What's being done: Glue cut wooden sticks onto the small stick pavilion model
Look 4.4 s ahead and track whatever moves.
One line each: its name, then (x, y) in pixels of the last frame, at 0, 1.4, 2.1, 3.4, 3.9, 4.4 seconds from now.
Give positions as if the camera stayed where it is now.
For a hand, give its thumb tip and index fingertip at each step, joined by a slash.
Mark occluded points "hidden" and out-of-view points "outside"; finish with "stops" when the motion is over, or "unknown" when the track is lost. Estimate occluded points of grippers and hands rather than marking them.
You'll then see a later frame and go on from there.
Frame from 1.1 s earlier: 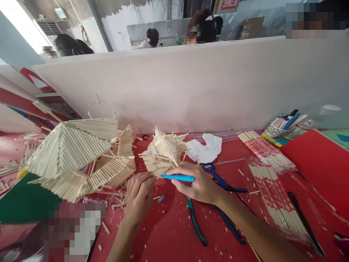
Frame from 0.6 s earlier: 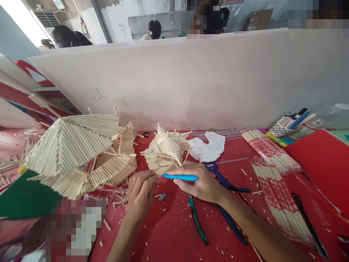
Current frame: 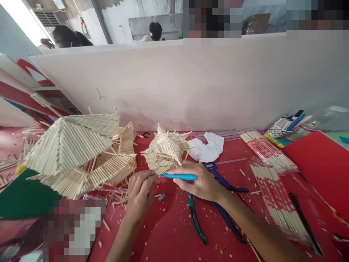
blue marker pen: (180, 177) (209, 189) (195, 204) (190, 204) (193, 206) (195, 206)
small translucent blue pen cap: (161, 197) (161, 197) (161, 197) (176, 201) (182, 201) (180, 201)
left hand: (152, 179)/(158, 178) (155, 198)/(161, 199) (164, 196)/(166, 196) (170, 199)/(173, 198) (172, 201)/(177, 200) (173, 200)/(176, 198)
right hand: (174, 180)/(166, 177) (201, 192)/(197, 188) (192, 206)/(189, 202) (189, 205)/(188, 206) (189, 206)/(188, 205) (195, 207)/(192, 206)

